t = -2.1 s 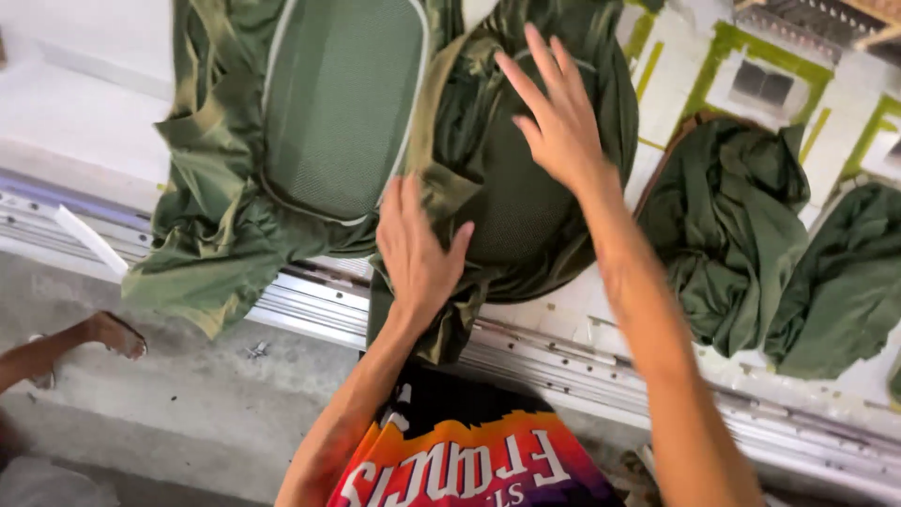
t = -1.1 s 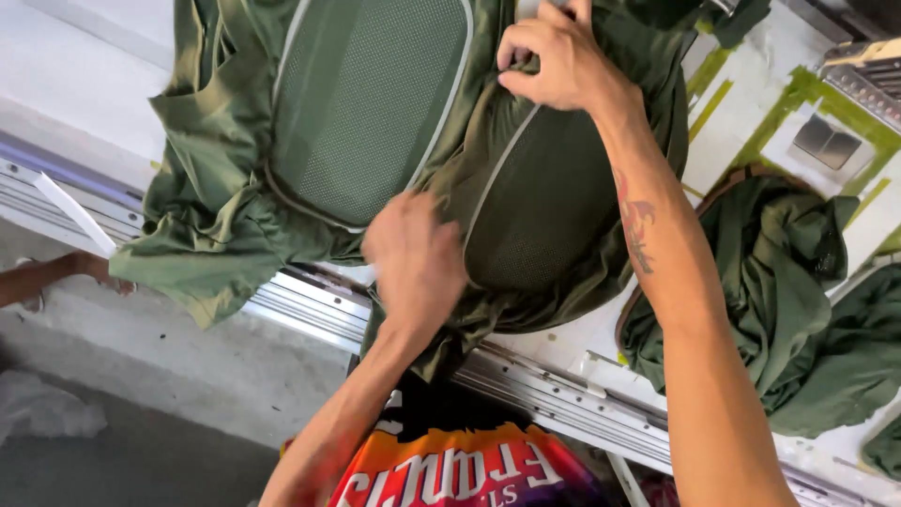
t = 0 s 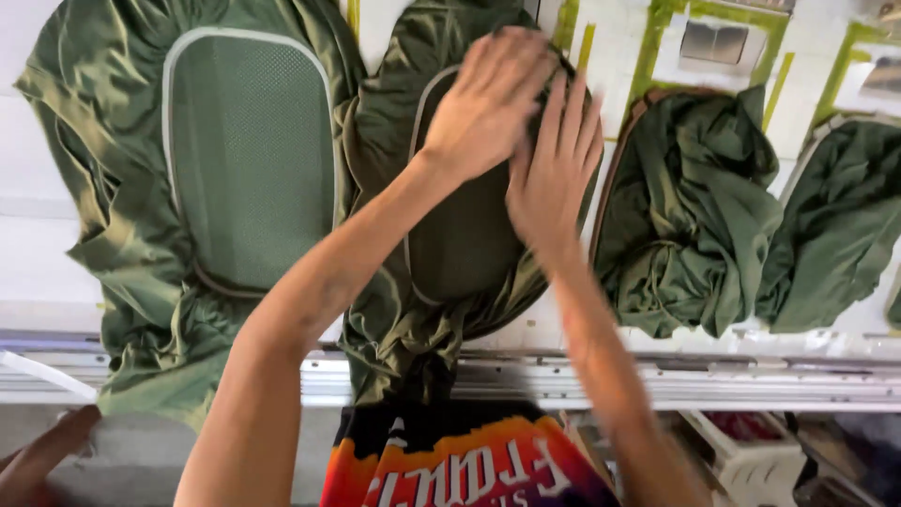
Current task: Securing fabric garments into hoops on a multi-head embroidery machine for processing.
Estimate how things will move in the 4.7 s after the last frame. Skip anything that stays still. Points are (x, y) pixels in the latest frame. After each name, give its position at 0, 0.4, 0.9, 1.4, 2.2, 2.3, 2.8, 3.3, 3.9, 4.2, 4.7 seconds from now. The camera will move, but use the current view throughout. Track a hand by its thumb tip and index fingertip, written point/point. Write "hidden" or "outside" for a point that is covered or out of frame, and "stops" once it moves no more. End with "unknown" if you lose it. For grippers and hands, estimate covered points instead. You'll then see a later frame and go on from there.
olive green shirt: (465, 197) (469, 199) (458, 205) (462, 196) (469, 187) (469, 189) (448, 185) (466, 199) (461, 197) (463, 204) (467, 206)
left hand: (529, 106)/(542, 53) (510, 51)/(534, 23) (570, 112)/(573, 100) (521, 56)/(526, 38) (502, 33)/outside (504, 35)/outside (491, 341)/(508, 321) (511, 330)/(522, 320) (599, 119)/(604, 99) (591, 160)/(598, 137) (362, 438)/(387, 409)
right hand: (511, 142)/(554, 94) (572, 230)/(588, 194) (541, 209)/(580, 184) (555, 105)/(570, 77) unknown

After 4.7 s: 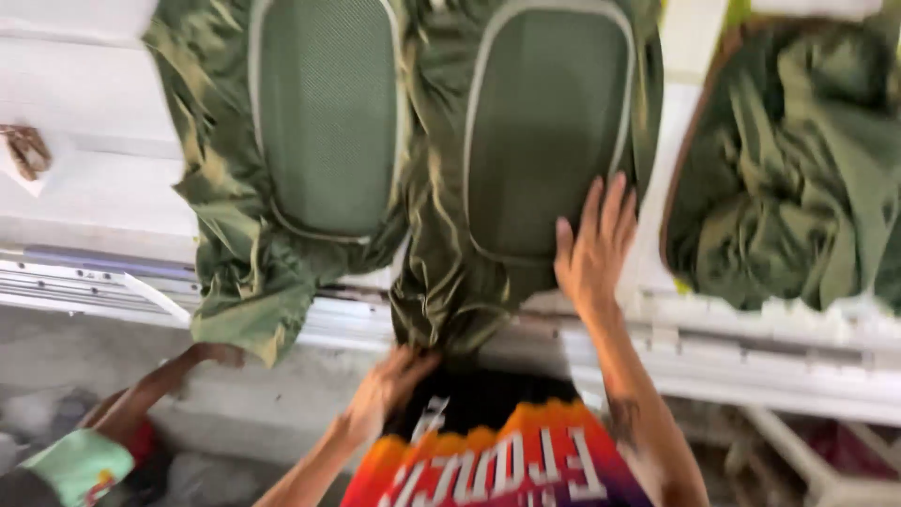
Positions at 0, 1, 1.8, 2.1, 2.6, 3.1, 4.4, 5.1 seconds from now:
olive green shirt: (528, 148) (534, 121) (544, 122) (811, 196) stops
olive green shirt: (788, 162) (788, 162) (788, 162) (788, 162) (787, 150) (735, 176) (683, 147) (686, 151)
left hand: (411, 370)/(435, 345) (485, 68)/(451, 15) outside (597, 41)/outside (769, 302)/(749, 271) (657, 278)/(636, 254) (659, 152)/(641, 135) (622, 124)/(603, 115)
right hand: (562, 210)/(599, 172) (589, 91)/(633, 37) (596, 7)/outside (689, 68)/(776, 7) (760, 297)/(773, 294) (874, 262)/outside (880, 225)/outside (752, 192)/(770, 125)

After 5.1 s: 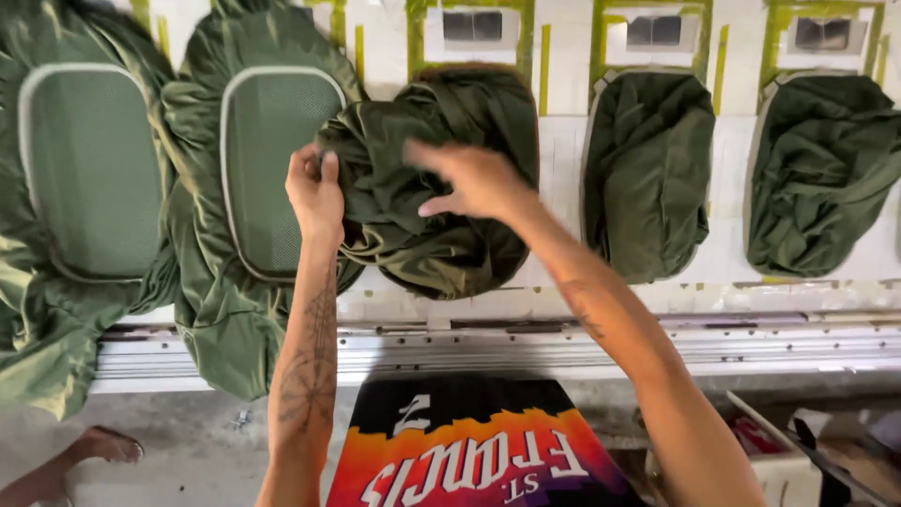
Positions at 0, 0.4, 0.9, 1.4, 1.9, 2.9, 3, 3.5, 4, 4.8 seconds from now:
olive green shirt: (429, 183) (525, 159) (431, 145) (461, 147) (442, 168) (449, 184) (482, 177) (434, 191) (436, 197) (450, 199)
left hand: (332, 160)/(324, 156) (481, 177)/(469, 141) (328, 203)/(318, 208) (459, 289)/(468, 237) (414, 295)/(423, 274) (398, 281)/(400, 257) (455, 279)/(465, 252) (438, 317)/(433, 292) (463, 323)/(456, 329) (414, 217)/(395, 207)
right hand: (428, 200)/(429, 150) (615, 121)/(608, 130) (437, 257)/(440, 246) (502, 299)/(519, 302) (434, 282)/(452, 245) (408, 355)/(390, 331) (421, 377)/(404, 360) (468, 354)/(464, 353) (473, 332)/(450, 301) (534, 173)/(551, 172)

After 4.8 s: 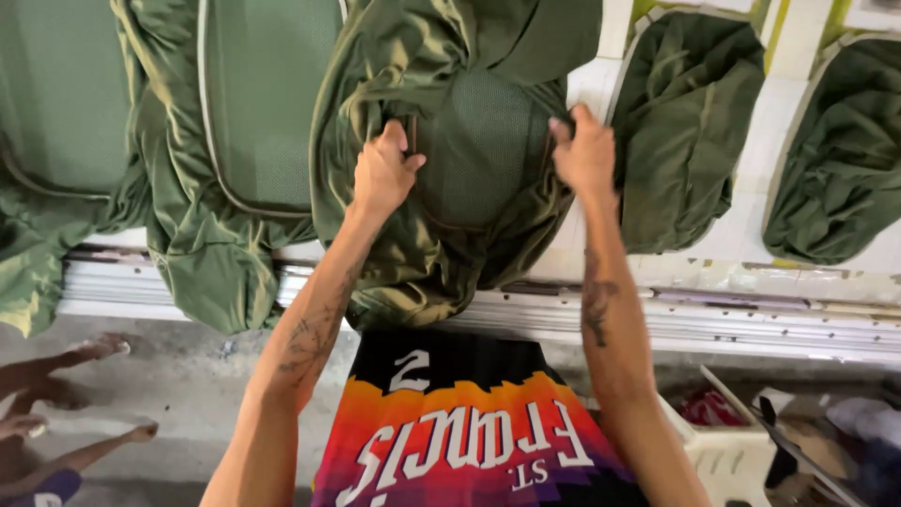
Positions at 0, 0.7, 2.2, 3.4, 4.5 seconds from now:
olive green shirt: (458, 141) (456, 144) (442, 152) (469, 126) (445, 136)
left hand: (417, 159)/(397, 145) (418, 158)/(398, 146) (418, 157)/(399, 145) outside/(467, 1) (532, 85)/(564, 16)
right hand: (555, 119)/(573, 120) (551, 118)/(565, 128) (548, 173)/(559, 184) (578, 96)/(587, 105) (550, 120)/(566, 142)

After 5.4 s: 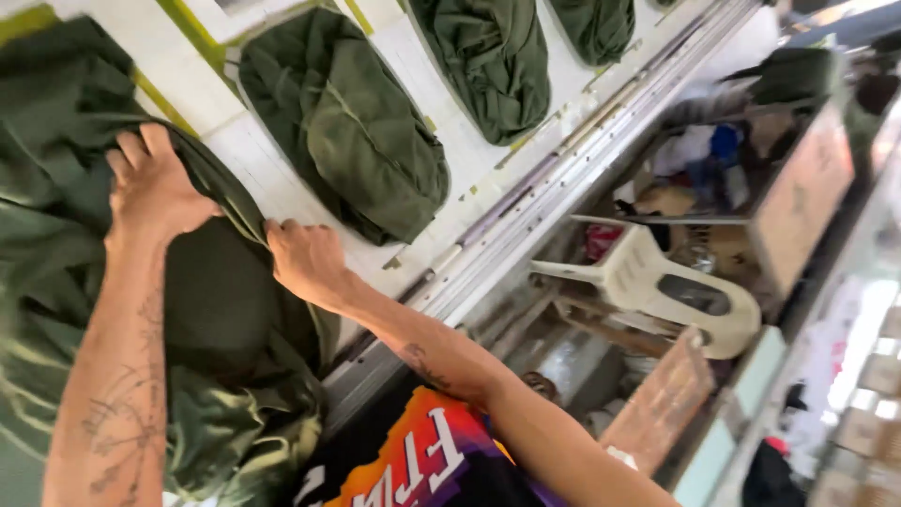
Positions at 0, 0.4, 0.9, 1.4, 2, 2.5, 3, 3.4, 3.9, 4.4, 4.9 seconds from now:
olive green shirt: (155, 275) (144, 268) (134, 267) (159, 280) (173, 278) (167, 284) (190, 316) (191, 334) (163, 311) (161, 275) (157, 261)
left hand: (228, 206)/(153, 133) (235, 201)/(170, 138) (241, 203)/(172, 146) (308, 356)/(294, 335) (248, 391)/(200, 372) (169, 456)/(165, 443) (146, 496)/(133, 469) (190, 502)/(188, 484) (300, 409)/(298, 401) outside outside
right hand: (290, 246)/(277, 238) (286, 244)/(288, 243) (281, 245)/(288, 228) (281, 355)/(257, 356) (279, 415)/(239, 396) (289, 383)/(284, 368) (332, 416)/(327, 405) (354, 482)/(341, 482) (341, 320)/(318, 315) (261, 132)/(217, 104) (56, 23)/outside

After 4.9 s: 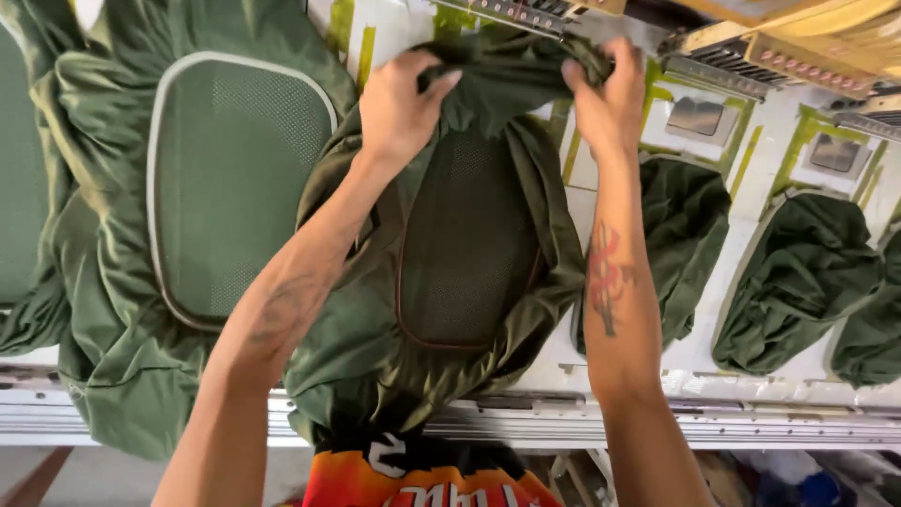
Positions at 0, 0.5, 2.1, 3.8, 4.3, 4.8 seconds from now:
left hand: (455, 74)/(446, 64) (425, 17)/(418, 36) (489, 86)/(508, 95) (493, 156)/(500, 128) (492, 99)/(486, 47) (480, 68)/(457, 16)
right hand: (569, 66)/(599, 58) (592, 1)/outside (588, 140)/(580, 151) (532, 79)/(566, 40) unknown

